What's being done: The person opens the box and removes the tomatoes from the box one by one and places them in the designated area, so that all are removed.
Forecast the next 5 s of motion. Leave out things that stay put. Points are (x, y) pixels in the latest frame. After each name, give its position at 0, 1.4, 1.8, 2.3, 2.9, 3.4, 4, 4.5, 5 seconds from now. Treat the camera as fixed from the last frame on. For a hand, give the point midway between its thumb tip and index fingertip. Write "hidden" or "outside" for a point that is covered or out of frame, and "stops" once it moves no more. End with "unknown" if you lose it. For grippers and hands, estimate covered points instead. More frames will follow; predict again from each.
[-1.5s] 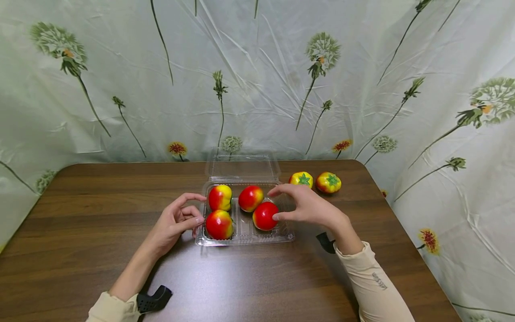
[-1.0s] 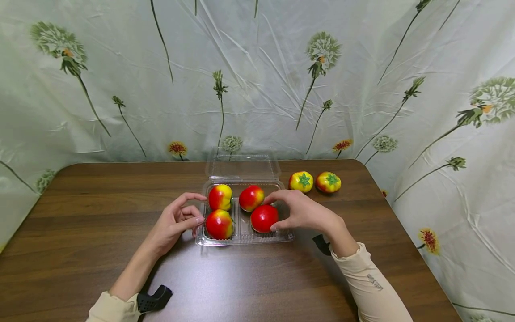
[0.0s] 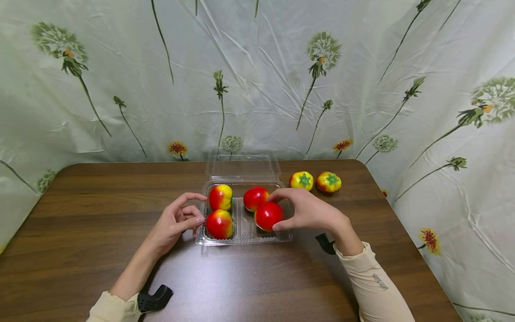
red and yellow tomato: (269, 216) (278, 187) (281, 187) (284, 181) (290, 181) (291, 179) (304, 172) (318, 166) (340, 162)
right hand: (269, 216) (274, 189) (280, 188) (279, 182) (288, 181) (284, 176) (296, 169) (312, 164) (335, 159)

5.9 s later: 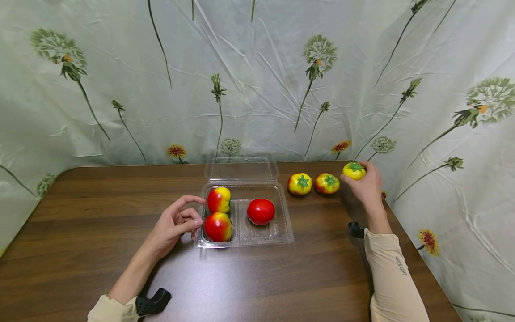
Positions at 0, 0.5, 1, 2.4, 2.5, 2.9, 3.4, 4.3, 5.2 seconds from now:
red and yellow tomato: (354, 173) (352, 180) (354, 182) stops
right hand: (351, 170) (350, 177) (350, 178) (347, 164) (345, 164) (332, 165) (321, 166) (298, 173) (270, 193)

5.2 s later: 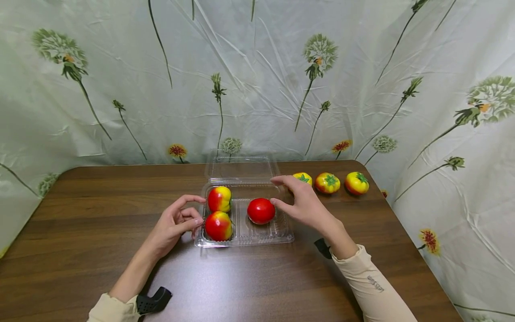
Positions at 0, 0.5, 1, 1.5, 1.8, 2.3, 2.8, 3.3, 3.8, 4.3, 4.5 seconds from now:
red and yellow tomato: (261, 211) (261, 211) (260, 215) (259, 213) (261, 210) (264, 202) (266, 199) (282, 194) (295, 195) (301, 203) (301, 208)
right hand: (270, 192) (257, 209) (255, 218) (252, 215) (255, 211) (259, 202) (261, 201) (279, 195) (291, 196) (297, 204) (297, 209)

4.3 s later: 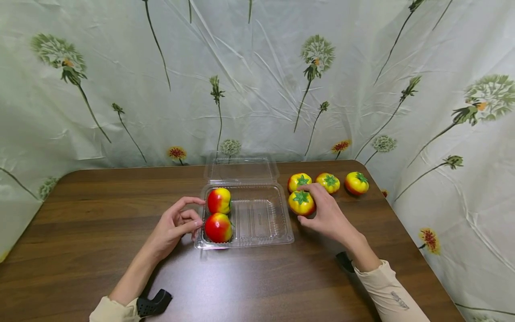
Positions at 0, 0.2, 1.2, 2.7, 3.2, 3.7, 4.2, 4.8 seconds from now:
red and yellow tomato: (301, 203) (300, 208) (308, 210) (315, 206) stops
right hand: (297, 205) (297, 210) (299, 209) (270, 197) (245, 200) (227, 214) (219, 224) (217, 227)

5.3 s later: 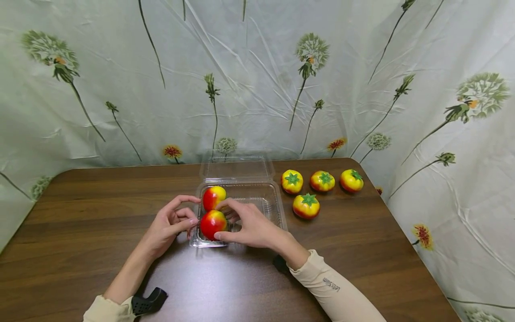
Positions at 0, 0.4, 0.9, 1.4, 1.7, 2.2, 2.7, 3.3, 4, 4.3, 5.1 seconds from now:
red and yellow tomato: (213, 224) (214, 220) (219, 212) (227, 206) (234, 200) (259, 191) (296, 183) (332, 186) (334, 193) (332, 197) (330, 201)
right hand: (212, 225) (213, 220) (216, 213) (222, 208) (229, 201) (253, 191) (292, 183) (328, 185) (329, 192) (329, 195) (329, 197)

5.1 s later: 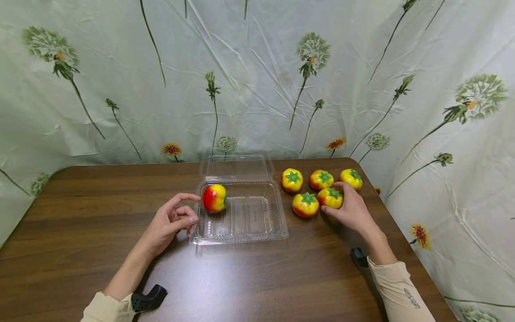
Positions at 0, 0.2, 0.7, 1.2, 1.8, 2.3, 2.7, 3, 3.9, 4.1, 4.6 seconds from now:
right hand: (329, 196) (329, 195) (329, 190) (327, 186) (308, 184) (284, 180) (264, 179) (245, 180) (213, 194) (213, 195) (211, 202)

